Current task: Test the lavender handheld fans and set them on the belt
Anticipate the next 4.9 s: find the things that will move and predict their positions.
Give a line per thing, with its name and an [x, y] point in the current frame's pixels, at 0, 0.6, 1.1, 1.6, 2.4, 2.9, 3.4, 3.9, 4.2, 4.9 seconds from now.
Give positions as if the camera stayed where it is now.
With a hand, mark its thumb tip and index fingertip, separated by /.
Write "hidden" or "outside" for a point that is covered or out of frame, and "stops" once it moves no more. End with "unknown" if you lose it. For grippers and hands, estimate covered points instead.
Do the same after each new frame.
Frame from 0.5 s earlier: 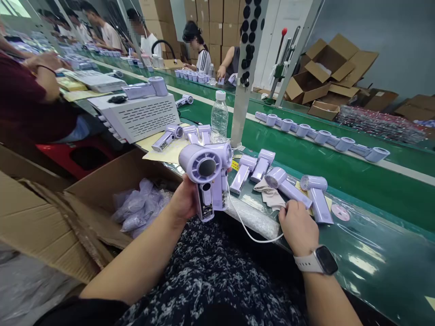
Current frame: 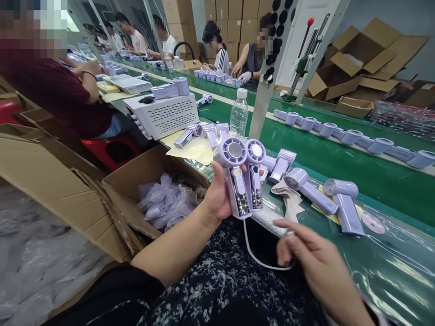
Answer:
lavender handheld fan: [235, 174] [230, 177] [219, 179] [223, 179] [240, 181] [263, 197] [264, 199] [260, 199] stops
lavender handheld fan: [255, 172] [247, 171] [242, 173] [245, 174] [285, 195] [314, 210] [298, 210] [300, 215] stops
white charging cable: [258, 262] [226, 255] [231, 249] [233, 251] [274, 236] stops
left hand: [216, 155]/[246, 175] [207, 168]/[239, 184] [198, 161]/[230, 185] [205, 166]/[236, 187] [244, 189]/[256, 188] [273, 225]/[272, 202] [274, 222]/[267, 202] [271, 217]/[264, 202] [268, 211]/[261, 202] [268, 212]/[261, 202]
right hand: [282, 229]/[272, 224] [245, 217]/[239, 236] [242, 217]/[243, 243] [249, 214]/[247, 238] unknown

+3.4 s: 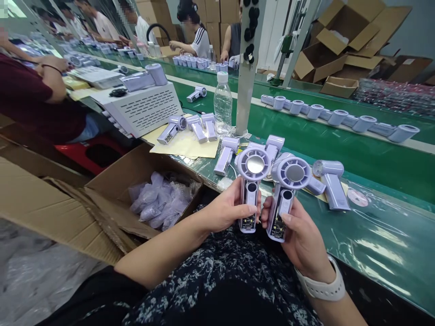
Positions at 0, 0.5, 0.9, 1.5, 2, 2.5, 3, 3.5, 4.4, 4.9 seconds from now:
lavender handheld fan: [251, 187] [248, 190] [246, 187] [247, 190] [244, 200] [251, 204] [261, 205] [253, 206] [228, 246] [230, 178]
lavender handheld fan: [286, 194] [289, 203] [287, 201] [291, 204] hidden [284, 226] [293, 217] [284, 218] hidden hidden
left hand: [262, 209]/[255, 189] [258, 205]/[253, 190] [256, 198]/[250, 190] [256, 200]/[250, 190] [247, 190]/[249, 184] [257, 195]/[261, 199] [260, 205]/[257, 187] [253, 203]/[250, 193] [249, 265]/[242, 209] [231, 151]/[216, 129]
right hand: [279, 209]/[271, 200] [282, 210]/[274, 204] [285, 205]/[275, 207] [289, 209]/[278, 206] [307, 208]/[287, 204] [298, 203]/[284, 216] [308, 200]/[297, 189] [298, 199]/[289, 191] unknown

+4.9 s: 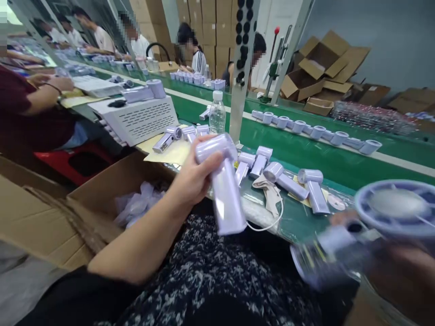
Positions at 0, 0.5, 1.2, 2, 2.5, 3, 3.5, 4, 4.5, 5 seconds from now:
lavender handheld fan: [223, 181] [236, 201] [239, 249] outside outside hidden hidden hidden hidden hidden
lavender handheld fan: hidden [322, 228] [283, 250] [420, 235] [424, 228] hidden hidden hidden hidden hidden
lavender handheld fan: [219, 165] [219, 165] [219, 165] [224, 158] [242, 193] [219, 179] [227, 174] [211, 175] [204, 181] [228, 174]
lavender handheld fan: [314, 189] [314, 189] [314, 189] [314, 189] [286, 171] [238, 173] [245, 167] [231, 170] [224, 171] [265, 189]
white charging cable: [262, 229] [262, 229] [262, 229] [262, 229] [262, 229] [257, 229] [229, 241] [218, 240] [223, 254] [252, 230]
left hand: [224, 159]/[211, 142] [248, 230]/[242, 174] [241, 252]/[244, 236] [223, 167]/[213, 152] [231, 182]/[250, 186] [201, 166]/[231, 183] [202, 162]/[238, 181] [189, 157]/[223, 180] [182, 170]/[224, 182] [227, 177]/[236, 181]

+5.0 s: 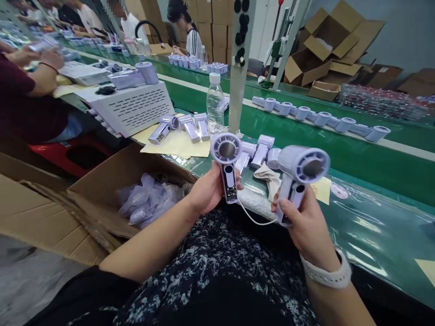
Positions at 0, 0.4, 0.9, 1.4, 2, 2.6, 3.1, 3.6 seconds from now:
lavender handheld fan: [228, 166] [242, 180] [237, 179] [236, 184] [237, 181] [238, 185] [238, 183] [253, 192]
lavender handheld fan: [268, 181] [298, 194] [289, 194] [286, 201] [285, 200] [282, 199] [280, 203] [287, 210]
left hand: [227, 169]/[236, 173] [255, 204]/[252, 184] [248, 202]/[248, 178] [248, 194]/[246, 184] [247, 192]/[244, 183] [248, 193]/[242, 187] [240, 181]/[239, 183] [262, 228]/[260, 191]

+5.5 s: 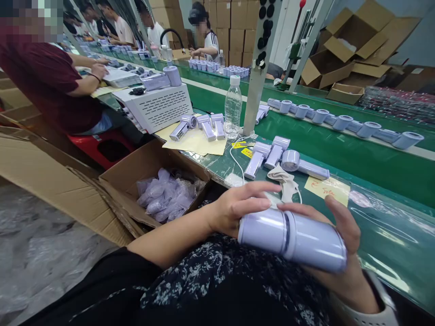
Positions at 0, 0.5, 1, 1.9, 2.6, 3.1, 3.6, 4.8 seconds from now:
lavender handheld fan: hidden [258, 189] [261, 175] outside outside hidden hidden hidden
lavender handheld fan: [314, 243] [377, 232] outside outside outside hidden hidden hidden
lavender handheld fan: [257, 160] [257, 160] [257, 160] [253, 151] [260, 171] [239, 160] [236, 164] [225, 164]
lavender handheld fan: [303, 166] [303, 166] [303, 166] [303, 166] [268, 178] [259, 159] [261, 163] [249, 164]
white charging cable: [239, 168] [239, 168] [239, 168] [239, 168] [271, 219] [269, 232] [272, 236] [241, 240]

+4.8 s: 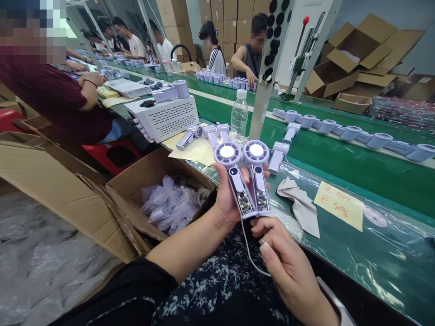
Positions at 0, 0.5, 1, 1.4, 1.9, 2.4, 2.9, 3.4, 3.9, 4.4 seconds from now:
lavender handheld fan: [234, 177] [243, 183] [234, 195] [260, 232] [256, 237] [259, 216] [263, 193] [264, 194] [259, 195] [261, 197]
lavender handheld fan: [258, 175] [264, 179] [255, 193] [277, 244] [275, 249] [293, 186] [315, 206] [295, 207] [298, 213] [294, 211]
white charging cable: [253, 263] [251, 261] [331, 223] stops
off-white wiping cloth: [299, 204] [299, 204] [285, 189] [276, 205] [271, 196] [280, 193] [290, 190] [290, 190] hidden hidden
left hand: [219, 161]/[248, 186] [228, 171]/[254, 188] [214, 179]/[242, 203] [253, 204]/[266, 243] [253, 203]/[263, 244] unknown
right hand: [260, 234]/[258, 249] [272, 226]/[267, 245] [299, 189]/[295, 193] [279, 202]/[273, 186] [262, 193]/[253, 200] [289, 217]/[274, 196] [317, 223]/[310, 205] [296, 221]/[296, 202] [298, 222]/[294, 209] [295, 220]/[293, 208]

